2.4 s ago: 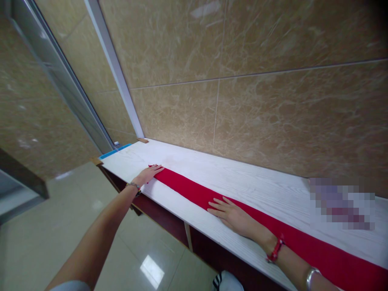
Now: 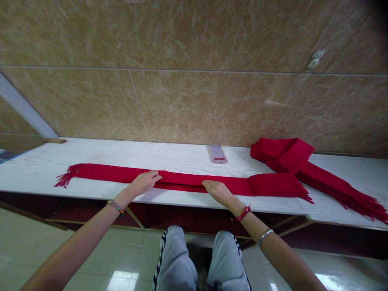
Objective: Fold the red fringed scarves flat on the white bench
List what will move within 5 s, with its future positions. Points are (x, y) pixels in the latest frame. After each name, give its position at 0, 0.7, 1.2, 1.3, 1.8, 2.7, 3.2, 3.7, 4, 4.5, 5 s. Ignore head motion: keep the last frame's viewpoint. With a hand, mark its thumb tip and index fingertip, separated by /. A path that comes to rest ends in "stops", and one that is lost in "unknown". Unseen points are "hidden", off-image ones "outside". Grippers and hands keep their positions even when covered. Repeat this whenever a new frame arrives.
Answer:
left hand: (153, 181)/(161, 180) (147, 187)/(156, 187) (159, 190)/(166, 184) (167, 186)/(173, 180) (150, 185)/(149, 175) (103, 181)/(106, 174) (72, 169)/(69, 162) (105, 178)/(111, 171) (131, 171)/(132, 165) (185, 183)/(188, 175) (188, 178)/(186, 177)
right hand: (207, 188)/(201, 186) (209, 192)/(200, 187) (206, 192)/(195, 189) (194, 187)/(189, 177) (182, 186)/(183, 175) (132, 188)/(134, 178) (132, 189)/(134, 178) (166, 186)/(166, 176) (215, 187)/(215, 177) (233, 187)/(235, 176) (204, 190)/(196, 184)

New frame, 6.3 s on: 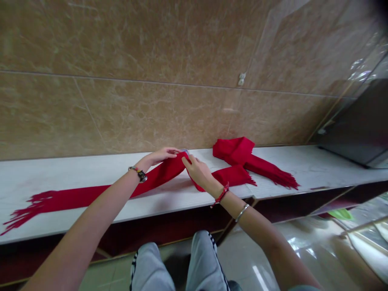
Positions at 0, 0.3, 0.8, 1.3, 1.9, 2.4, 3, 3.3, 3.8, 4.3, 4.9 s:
red fringed scarf: (181, 164) (209, 167) (191, 182) (192, 181) (187, 180) (165, 185) stops
left hand: (178, 158)/(182, 155) (223, 152)/(226, 147) (221, 187)/(222, 171) (224, 187)/(226, 173) (218, 184)/(223, 171) (163, 195)/(167, 183) (93, 208)/(98, 197) (78, 208)/(80, 196) (47, 211)/(63, 195) (43, 210)/(56, 208) (55, 203)/(65, 203)
right hand: (189, 165)/(183, 160) (240, 160)/(230, 154) (253, 173)/(241, 164) (259, 176)/(249, 167) (231, 181)/(228, 169) (206, 180)/(204, 168) (147, 201)/(145, 190) (142, 201)/(140, 190) (140, 203)/(136, 195) stops

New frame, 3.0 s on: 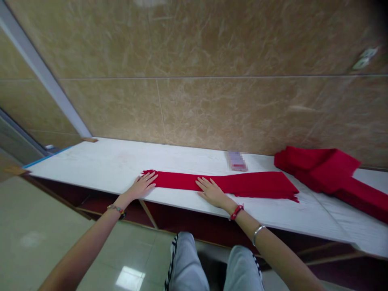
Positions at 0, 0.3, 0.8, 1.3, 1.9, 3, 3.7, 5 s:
red fringed scarf: (212, 184) (215, 185) (216, 186) (216, 186) (216, 186) (213, 182) (214, 182) (258, 179)
left hand: (155, 184)/(158, 176) (147, 181)/(148, 172) (131, 177)/(139, 169) (129, 176)/(135, 177) (135, 173)/(140, 175) (183, 175)/(183, 175) (184, 173)/(183, 174) unknown
right hand: (198, 193)/(195, 182) (193, 192)/(191, 181) (191, 193)/(187, 184) (191, 192)/(187, 184) (192, 192)/(188, 185) (187, 190)/(185, 190) (192, 184)/(189, 181) (294, 178)/(285, 169)

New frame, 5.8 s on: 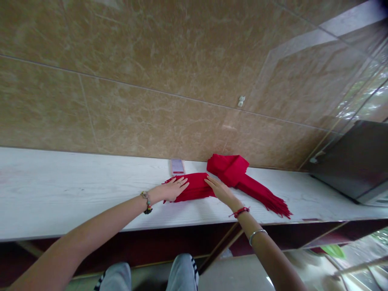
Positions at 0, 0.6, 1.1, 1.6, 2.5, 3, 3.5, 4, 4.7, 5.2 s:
red fringed scarf: (193, 187) (192, 187) (165, 188) (151, 186) (135, 188) (122, 191) (128, 193) (130, 191) (127, 191) (127, 190)
left hand: (177, 193)/(189, 185) (189, 202)/(193, 180) (154, 200)/(163, 182) (140, 190)/(157, 183) (120, 196)/(129, 185) (85, 192)/(108, 183) (74, 199)/(100, 190) (146, 194)/(152, 184) (147, 195)/(154, 188) (147, 195)/(153, 187)
right hand: (215, 187)/(204, 180) (199, 188)/(198, 179) (192, 196)/(189, 184) (174, 198)/(172, 189) (161, 199)/(161, 187) (172, 202)/(169, 192) (199, 202)/(195, 192) (164, 199)/(162, 189) (215, 200)/(210, 200) (217, 199)/(211, 197)

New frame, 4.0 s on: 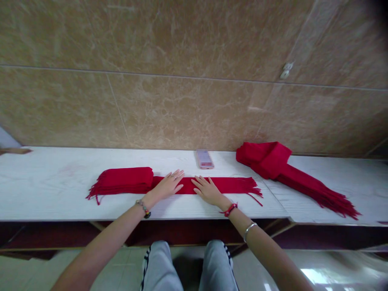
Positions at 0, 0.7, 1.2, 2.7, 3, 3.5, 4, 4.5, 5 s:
red fringed scarf: (164, 183) (160, 182) (160, 181) (150, 185) (147, 186) (146, 183) stops
left hand: (178, 185)/(182, 176) (178, 187)/(184, 179) (179, 186)/(183, 179) (93, 182)/(89, 181) (100, 183)/(100, 183) (86, 186)/(91, 186) (91, 188)/(95, 190) (96, 180)/(99, 176) (99, 175)/(105, 176)
right hand: (196, 190)/(192, 180) (251, 193)/(244, 192) (254, 191)/(245, 190) (158, 182)/(155, 186) (126, 183)/(122, 180) (101, 187)/(105, 187) (107, 188)/(105, 187) (113, 174)/(112, 177) (107, 179)/(108, 175)

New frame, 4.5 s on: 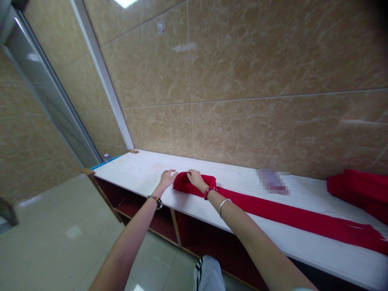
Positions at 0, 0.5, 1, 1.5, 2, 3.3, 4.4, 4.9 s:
red fringed scarf: (210, 188) (211, 187) (208, 186) (240, 195) (242, 197) (241, 196) (233, 194) (235, 194)
left hand: (177, 175)/(178, 173) (181, 172)/(183, 173) (181, 172)/(180, 169) (192, 183)/(189, 175) (192, 182)/(188, 174) (189, 184)/(189, 172) unknown
right hand: (189, 173)/(187, 176) (185, 176)/(185, 173) (205, 165)/(201, 164) (262, 196)/(268, 188) (254, 190)/(250, 183) (263, 200)/(251, 195) (364, 239)/(336, 226) (358, 223)/(335, 209)

